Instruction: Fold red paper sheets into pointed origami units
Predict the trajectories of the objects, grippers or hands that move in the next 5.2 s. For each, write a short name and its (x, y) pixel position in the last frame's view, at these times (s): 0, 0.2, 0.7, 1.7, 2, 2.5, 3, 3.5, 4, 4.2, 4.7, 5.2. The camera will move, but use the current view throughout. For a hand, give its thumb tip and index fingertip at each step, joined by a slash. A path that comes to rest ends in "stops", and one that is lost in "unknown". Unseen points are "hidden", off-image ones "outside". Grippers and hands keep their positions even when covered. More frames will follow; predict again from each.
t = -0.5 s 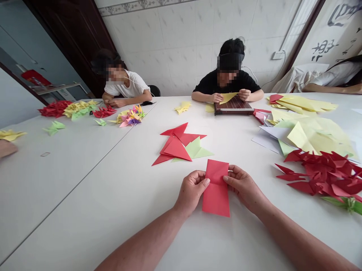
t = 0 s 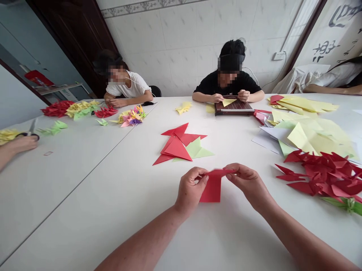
red origami paper sheet: (213, 184) (223, 188) (229, 201) (229, 202) (227, 208) (224, 206) (215, 202) (214, 199) stops
left hand: (207, 176)/(210, 176) (208, 186)/(217, 191) (220, 215)/(226, 210) (226, 219)/(223, 210) (222, 218)/(224, 210) (220, 228)/(218, 220) (215, 236)/(217, 224) (209, 236)/(215, 221) (216, 253)/(223, 213) (219, 255)/(223, 213) (221, 258)/(222, 215) (219, 251)/(220, 214)
right hand: (228, 174)/(227, 176) (243, 186)/(236, 189) (259, 222)/(246, 214) (247, 223)/(238, 206) (245, 239)/(237, 219) (244, 222)/(235, 223) (234, 208)/(230, 212) (231, 204)/(233, 204) (232, 202)/(233, 204) (231, 202)/(233, 205) (232, 208)/(231, 204) (246, 233)/(238, 213)

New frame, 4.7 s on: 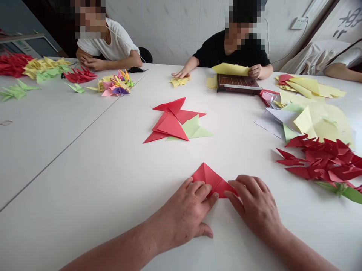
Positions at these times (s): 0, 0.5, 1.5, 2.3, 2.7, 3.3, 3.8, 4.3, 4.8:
red origami paper sheet: (212, 181) (212, 181) (220, 189) (215, 176) (221, 179) (224, 173) stops
left hand: (215, 238)/(219, 198) (213, 231)/(217, 197) (216, 202)/(212, 194) (204, 167)/(205, 167) (213, 173)/(213, 171) (223, 177)/(228, 175) (224, 179)/(228, 177) (226, 184)/(227, 175) (222, 182)/(223, 174)
right hand: (230, 192)/(228, 187) (241, 214)/(235, 196) (247, 211)/(245, 191) (234, 197)/(227, 186) (237, 194)/(229, 194) (235, 184)/(237, 192) (235, 180)/(239, 189) (234, 181)/(239, 189) (235, 179)/(236, 173)

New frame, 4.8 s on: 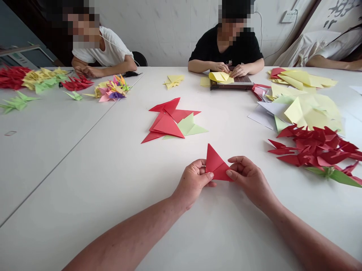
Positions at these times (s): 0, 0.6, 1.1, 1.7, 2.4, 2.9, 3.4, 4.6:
red origami paper sheet: (216, 166) (219, 171) (217, 169) (216, 170) (214, 173) (211, 176) (225, 171) (218, 162)
left hand: (215, 173)/(216, 165) (208, 176)/(215, 165) (216, 211)/(220, 182) (216, 211)/(218, 182) (208, 200)/(209, 185) (202, 179)/(207, 180) (221, 163)/(218, 157) (223, 163)/(219, 157)
right hand: (227, 169)/(228, 164) (227, 172)/(228, 178) (232, 175)/(230, 169) (240, 191)/(235, 177) (223, 180)/(231, 180) (216, 188)/(224, 186) (237, 169)/(220, 161) (223, 159)/(213, 154)

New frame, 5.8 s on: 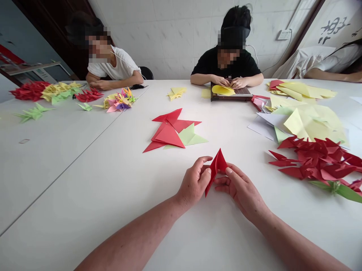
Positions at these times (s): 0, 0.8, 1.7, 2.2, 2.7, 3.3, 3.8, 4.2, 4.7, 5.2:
red origami paper sheet: (217, 169) (223, 174) (219, 178) (216, 184) (217, 189) (216, 193) (215, 192) (216, 192) (212, 191) (212, 191)
left hand: (210, 168)/(214, 161) (215, 183)/(222, 162) (213, 175)/(218, 160) (209, 178)/(214, 175) (204, 183)/(210, 186) (201, 189)/(210, 193) (213, 210)/(212, 188) (218, 228)/(216, 190) (218, 234)/(218, 196) (217, 234)/(215, 197)
right hand: (227, 166)/(215, 163) (224, 183)/(217, 168) (224, 185)/(216, 170) (227, 186)/(223, 186) (233, 189)/(226, 187) (224, 190)/(216, 180) (222, 208)/(217, 182) (224, 214)/(217, 188) (213, 219)/(209, 182) (214, 209)/(211, 179)

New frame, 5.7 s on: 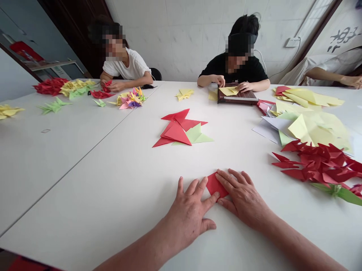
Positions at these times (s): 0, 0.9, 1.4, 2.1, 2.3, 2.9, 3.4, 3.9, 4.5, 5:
red origami paper sheet: (217, 186) (218, 190) (218, 186) (215, 181) (216, 180) (224, 183) (220, 184) (220, 184) (218, 187) (216, 189)
left hand: (218, 225)/(219, 194) (222, 204)/(220, 178) (218, 203)/(221, 178) (200, 206)/(206, 180) (202, 202)/(206, 176) (218, 186)/(223, 177) (218, 196)/(219, 181) (214, 187)/(217, 180) (209, 195)/(215, 191) (213, 216)/(211, 199)
right hand: (218, 198)/(216, 174) (228, 203)/(222, 185) (228, 223)/(217, 197) (222, 226)/(213, 197) (217, 228)/(212, 196) (234, 189)/(228, 178) (239, 187)/(227, 176) (238, 192)/(226, 177) (230, 189)/(222, 190) (228, 193)/(221, 194)

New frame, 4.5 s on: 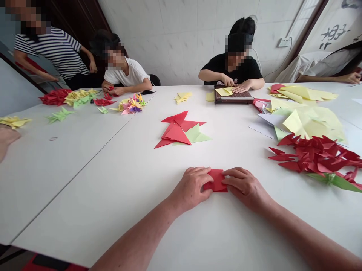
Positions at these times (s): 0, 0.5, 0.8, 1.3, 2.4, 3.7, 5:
left hand: (210, 189)/(215, 185) (214, 208)/(212, 192) (227, 223)/(217, 189) (219, 218)/(217, 192) (210, 209)/(214, 199) (207, 209)/(212, 201) (220, 217)/(220, 185)
right hand: (229, 182)/(222, 184) (227, 186)/(221, 188) (228, 179)/(222, 180) (228, 177)/(231, 183) stops

